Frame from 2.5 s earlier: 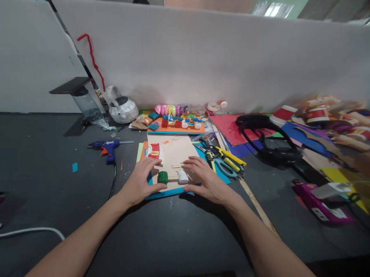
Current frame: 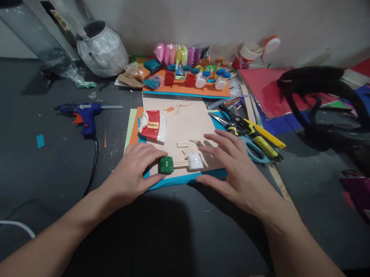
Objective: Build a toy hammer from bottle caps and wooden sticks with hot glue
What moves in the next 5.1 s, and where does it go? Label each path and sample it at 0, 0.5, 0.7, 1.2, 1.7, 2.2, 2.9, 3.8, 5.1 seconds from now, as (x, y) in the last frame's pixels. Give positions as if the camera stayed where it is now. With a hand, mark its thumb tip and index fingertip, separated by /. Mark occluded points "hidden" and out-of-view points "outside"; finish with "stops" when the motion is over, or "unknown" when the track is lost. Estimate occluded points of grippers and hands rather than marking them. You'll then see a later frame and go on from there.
left hand: (165, 171)/(167, 158) (165, 174)/(166, 155) (166, 175)/(166, 155) (167, 178)/(169, 159) (163, 169)/(166, 153) (161, 167)/(164, 152) (161, 162)/(162, 150) stops
right hand: (197, 175)/(199, 153) (196, 173)/(197, 153) (197, 175)/(198, 153) (196, 179)/(195, 161) (194, 168)/(192, 156) (195, 168)/(193, 156) (210, 153)/(203, 154) (193, 146)/(194, 149) (192, 146)/(192, 148)

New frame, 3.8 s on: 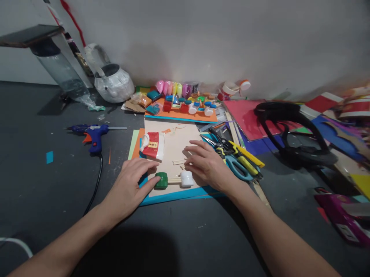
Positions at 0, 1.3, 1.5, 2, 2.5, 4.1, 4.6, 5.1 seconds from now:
right hand: (187, 164)/(187, 166) (186, 164)/(186, 165) (186, 164)/(186, 165) (183, 163)/(183, 166) (181, 165)/(183, 165) (178, 168)/(180, 162) (181, 167)/(182, 163) (178, 163)/(178, 161)

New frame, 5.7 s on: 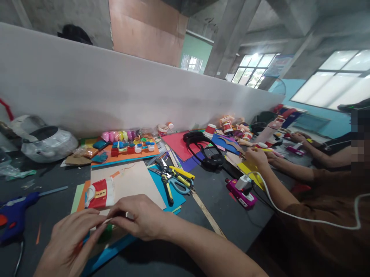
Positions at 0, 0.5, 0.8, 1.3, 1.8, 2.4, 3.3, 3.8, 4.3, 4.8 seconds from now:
short wooden stick: (108, 220) (108, 206) (120, 201) (118, 201) (111, 196) (96, 199) stops
short wooden stick: (124, 209) (124, 209) (124, 209) (124, 209) (124, 209) (124, 209) (124, 209) (122, 199) (118, 206) (118, 206)
left hand: (101, 234)/(105, 220) (104, 205)/(107, 207) (115, 202)/(119, 205) (114, 202)/(118, 204) (109, 200)/(114, 197) (92, 203)/(97, 201) (94, 205)/(99, 204) stops
right hand: (110, 222)/(107, 218) (126, 204)/(125, 205) (126, 204)/(126, 204) (126, 201)/(127, 203) (133, 191)/(131, 193) (136, 190)/(137, 191) (122, 201)/(124, 200) (127, 196)/(126, 197) (129, 200)/(130, 200) (132, 191)/(133, 193)

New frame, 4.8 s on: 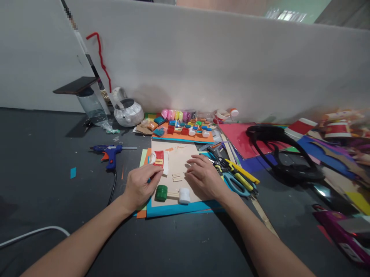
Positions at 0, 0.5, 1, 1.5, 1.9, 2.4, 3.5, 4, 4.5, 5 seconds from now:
green and white bottle caps joined by sticks: (173, 195) (173, 195) (173, 195) (173, 195) (173, 195) (173, 195) (173, 195) (174, 189) stops
short wooden stick: (161, 169) (161, 170) (161, 170) (161, 171) (166, 178) (173, 187) (168, 174) (166, 171) (172, 178) (173, 182)
short wooden stick: (177, 181) (177, 181) (177, 181) (177, 181) (179, 181) (177, 182) (184, 172) (182, 175) (180, 178) (179, 180)
left hand: (161, 173)/(163, 172) (161, 173)/(164, 172) (161, 173)/(164, 172) (160, 173)/(163, 173) (165, 187)/(171, 177) (170, 190)/(181, 185) (166, 175)/(168, 176) (164, 172)/(165, 174) (169, 179)/(170, 180) (174, 186)/(175, 179)
right hand: (188, 173)/(188, 174) (188, 174)/(190, 176) (181, 179)/(183, 180) (181, 180)/(182, 181) (181, 184)/(185, 183) (177, 191)/(178, 187) (186, 175)/(183, 172) (184, 194)/(182, 183) (181, 188)/(178, 176) (183, 181)/(180, 182)

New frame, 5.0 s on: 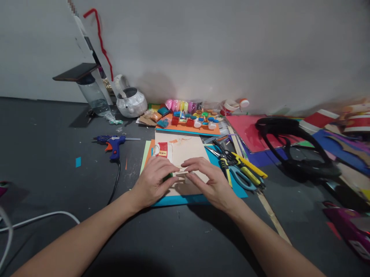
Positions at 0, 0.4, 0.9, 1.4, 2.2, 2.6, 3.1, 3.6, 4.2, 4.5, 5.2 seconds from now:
short wooden stick: (178, 174) hidden hidden hidden (133, 190) (133, 190) (143, 187) (152, 184) (171, 170) (179, 181) (176, 182)
short wooden stick: (184, 172) (190, 166) (191, 165) (185, 172) (183, 176) (181, 178) (190, 165) (192, 163) (186, 168) (181, 181) (179, 180)
left hand: (178, 178)/(179, 171) (175, 185)/(176, 167) (176, 187)/(180, 168) (180, 185)/(180, 175) (183, 184)/(181, 180) (179, 180)/(179, 181) (156, 175)/(150, 178) (149, 183)/(145, 188) (170, 172)/(168, 176) (179, 182)/(179, 183) (178, 181)/(178, 183)
right hand: (188, 173)/(185, 174) (196, 166)/(195, 169) (196, 166)/(195, 168) (189, 174)/(188, 178) (187, 176)/(186, 181) (186, 179)/(184, 180) (195, 167)/(193, 171) (197, 165)/(196, 168) (190, 172)/(187, 171) (183, 182)/(179, 179) (182, 181)/(180, 182)

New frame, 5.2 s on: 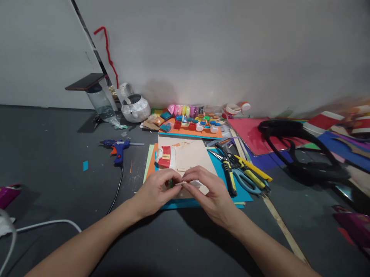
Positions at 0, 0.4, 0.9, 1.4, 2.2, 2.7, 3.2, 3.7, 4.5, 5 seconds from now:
short wooden stick: (180, 184) (180, 178) (179, 178) (171, 171) (169, 168) (167, 166) (169, 168) (169, 168) (170, 167) (171, 171)
short wooden stick: (182, 183) (181, 179) (180, 179) (173, 171) (170, 169) (168, 167) (170, 169) (170, 169) (172, 169) (175, 173)
left hand: (182, 184)/(181, 186) (180, 180)/(179, 178) (182, 180)/(181, 182) (174, 172)/(172, 176) (172, 169)/(171, 173) (171, 167)/(170, 171) (172, 169)/(171, 173) (172, 169)/(171, 170) (171, 167)/(171, 170) (174, 168)/(175, 172)
right hand: (186, 183)/(183, 185) (184, 180)/(185, 186) (181, 182)/(180, 188) (200, 167)/(197, 167) (193, 188)/(193, 181) (198, 187)/(196, 178) (199, 168)/(199, 172) (194, 180)/(195, 173) (195, 173)/(195, 169) (191, 176)/(188, 175)

